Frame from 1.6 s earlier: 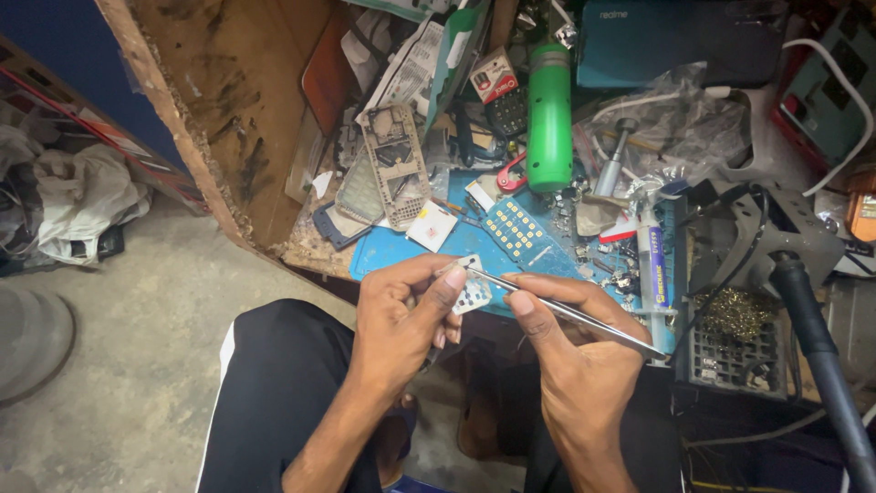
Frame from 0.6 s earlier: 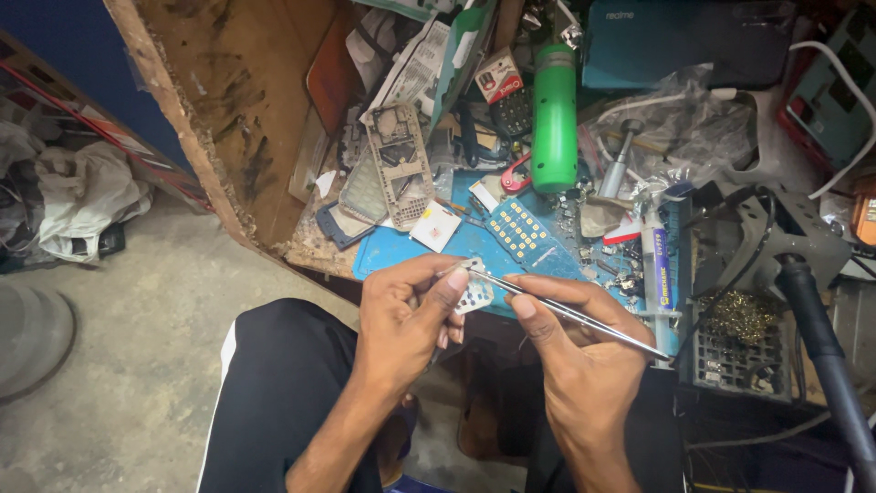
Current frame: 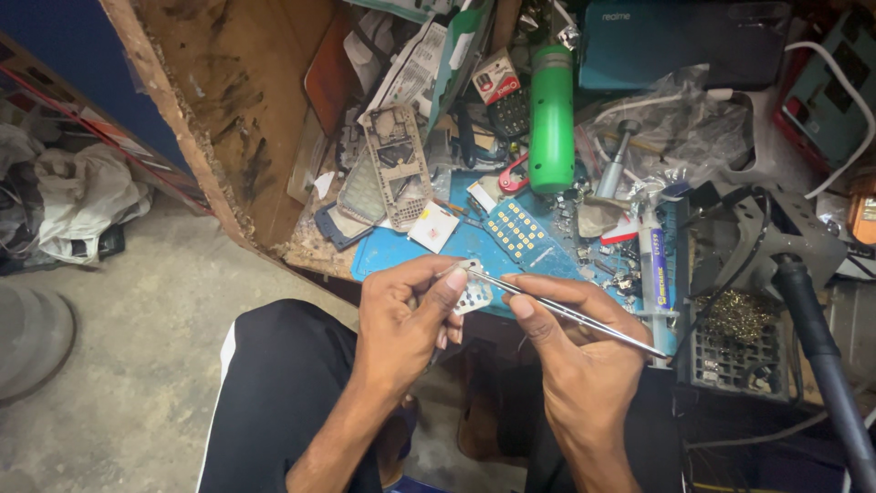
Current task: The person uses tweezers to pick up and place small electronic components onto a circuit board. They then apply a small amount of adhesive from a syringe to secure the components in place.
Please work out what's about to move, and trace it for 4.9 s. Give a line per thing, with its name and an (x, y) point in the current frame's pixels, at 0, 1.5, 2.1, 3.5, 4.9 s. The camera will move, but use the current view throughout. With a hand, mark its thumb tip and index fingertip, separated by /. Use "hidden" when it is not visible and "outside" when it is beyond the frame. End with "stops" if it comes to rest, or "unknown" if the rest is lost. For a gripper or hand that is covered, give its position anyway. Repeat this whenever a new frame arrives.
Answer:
white perforated keypad dome sheet: (468, 286) (470, 282) (470, 284) (444, 267) (446, 264)
left hand: (463, 274)/(472, 268) (462, 269)/(475, 273) (462, 272)/(474, 266) (431, 256)/(447, 264) (456, 268)/(456, 249)
right hand: (518, 302)/(525, 283) (517, 300)/(525, 280) (518, 301)/(524, 280) (535, 296)/(542, 280) (535, 287)/(537, 269)

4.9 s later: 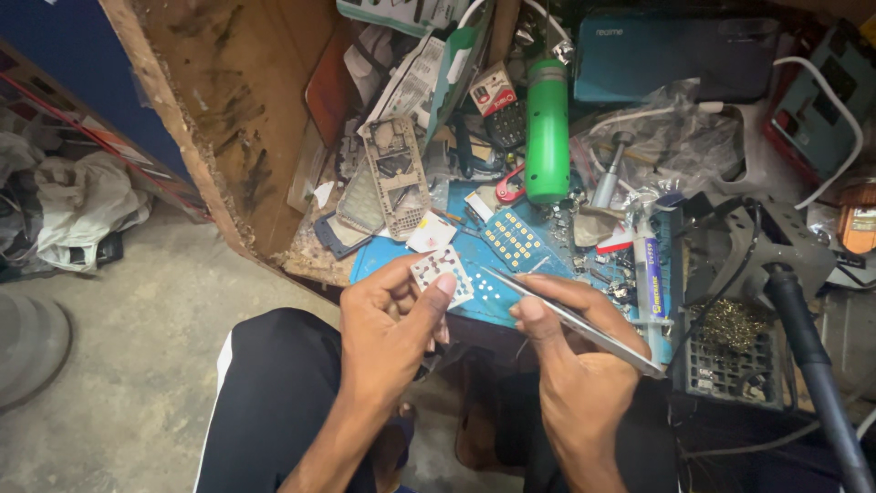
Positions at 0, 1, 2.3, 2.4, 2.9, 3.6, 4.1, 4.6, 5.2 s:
white perforated keypad dome sheet: (442, 277) (448, 286) (459, 244) (460, 249) (437, 271) (367, 255) (358, 266) (347, 261) (395, 267)
left hand: (452, 282)/(452, 262) (461, 290)/(467, 284) (461, 240)/(477, 220) (465, 247)/(480, 230) (439, 261)/(457, 255) (361, 239)/(383, 243) (361, 246)/(377, 262) (348, 241)/(369, 256) (399, 246)/(417, 264)

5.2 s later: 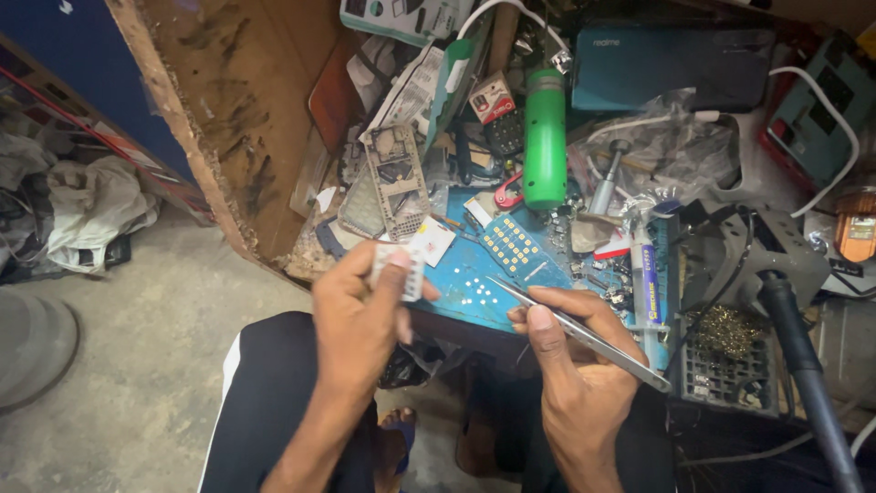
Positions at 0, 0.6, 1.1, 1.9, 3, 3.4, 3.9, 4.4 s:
white perforated keypad dome sheet: (397, 271) (442, 289) (443, 293) (442, 295) (444, 293) (436, 286) (421, 274) (421, 268)
metal tweezers: (578, 331) (565, 330) (560, 331) (554, 330) (556, 330) (569, 327) (551, 324) (547, 326)
left hand: (401, 250)/(418, 268) (453, 276)/(465, 283) (454, 277)/(465, 286) (454, 281)/(464, 285) (452, 279)/(465, 289) (441, 272)/(459, 260) (435, 270)/(426, 246) (434, 265)/(435, 235)
right hand: (538, 309)/(536, 295) (519, 318)/(530, 295) (515, 314)/(521, 295) (511, 312)/(519, 298) (510, 312)/(518, 298) (524, 307)/(531, 293) (507, 307)/(515, 292) (502, 309)/(513, 292)

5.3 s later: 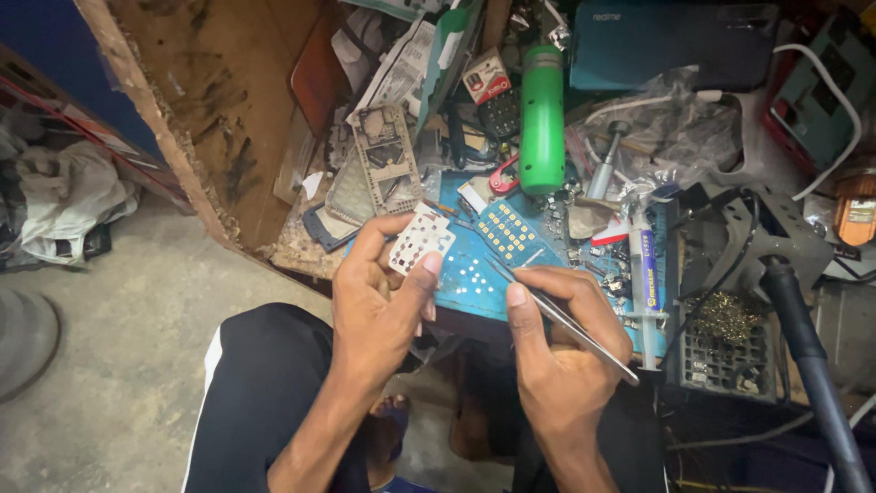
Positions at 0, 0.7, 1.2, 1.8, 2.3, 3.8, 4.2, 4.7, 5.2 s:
white perforated keypad dome sheet: (420, 248) (492, 274) (493, 252) (447, 200) (482, 241) (451, 238) (447, 246) (452, 248) (455, 250)
metal tweezers: (561, 320) (586, 305) (600, 309) (587, 299) (615, 291) (589, 305) (585, 307) (580, 304) (579, 303)
left hand: (439, 255)/(427, 223) (503, 289)/(503, 279) (502, 257)/(502, 260) (455, 195)/(462, 202) (494, 248)/(495, 245) (467, 240)/(467, 247) (465, 247)/(465, 256) (470, 252)/(471, 256) (474, 253)/(473, 261)
right hand: (513, 286)/(523, 270) (526, 281)/(544, 256) (554, 277)/(544, 258) (546, 273)/(538, 254) (579, 266)/(572, 243) (538, 285)/(543, 268) (531, 287)/(538, 265) (527, 284)/(529, 263) (526, 282)/(531, 263)

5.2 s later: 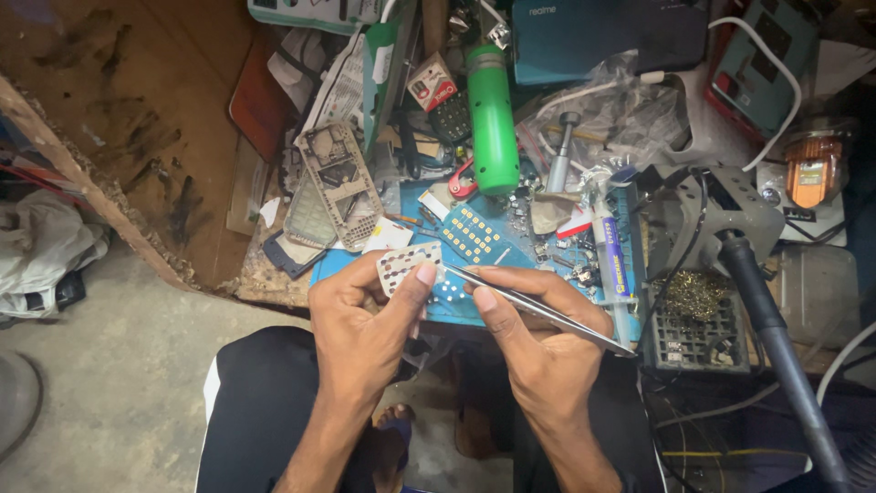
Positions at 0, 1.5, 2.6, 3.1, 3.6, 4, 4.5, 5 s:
white perforated keypad dome sheet: (411, 268) (407, 265) (393, 254) (393, 253) (416, 260) (417, 266) stops
metal tweezers: (538, 308) (542, 306) (500, 312) (520, 317) (545, 312) (541, 315) stops
left hand: (429, 269)/(431, 276) (424, 265)/(426, 270) (411, 253)/(411, 251) (411, 252)/(413, 246) (422, 259)/(435, 268) (425, 262)/(433, 282) stops
right hand: (484, 293)/(488, 273) (490, 293)/(493, 274) (452, 296)/(457, 275) (464, 294)/(469, 275) (491, 293)/(497, 277) stops

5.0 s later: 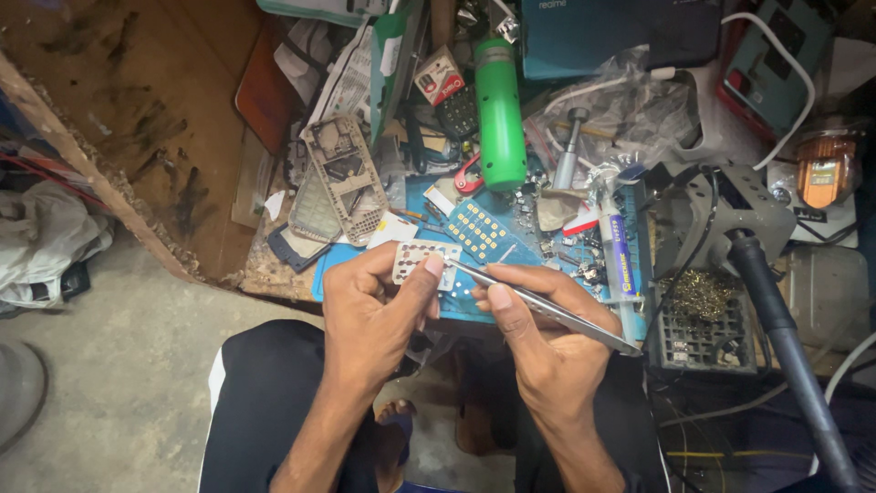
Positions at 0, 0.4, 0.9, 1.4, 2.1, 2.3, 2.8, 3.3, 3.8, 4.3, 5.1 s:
white perforated keypad dome sheet: (427, 264) (427, 265) (386, 243) (383, 243) (384, 242) (383, 242) (382, 242) (404, 243) (429, 267) stops
metal tweezers: (545, 307) (549, 306) (529, 306) (488, 309) (495, 317) (497, 319) (498, 320) (540, 317) (536, 314) (539, 309) (539, 308)
left hand: (436, 260)/(444, 275) (437, 261)/(445, 276) (395, 239)/(407, 245) (392, 235)/(408, 238) (390, 235)/(406, 240) (391, 236)/(406, 243) (391, 238)/(406, 241) (408, 246)/(422, 253) (429, 262)/(438, 285) (426, 258)/(434, 296) (430, 257)/(439, 290)
right hand: (499, 291)/(499, 270) (502, 287)/(500, 269) (479, 287)/(480, 272) (447, 295)/(450, 277) (453, 303)/(455, 284) (453, 302)/(456, 283) (450, 301)/(456, 280) (495, 296)/(495, 276) (489, 299)/(488, 274) (495, 294)/(496, 271) (497, 293)/(495, 272)

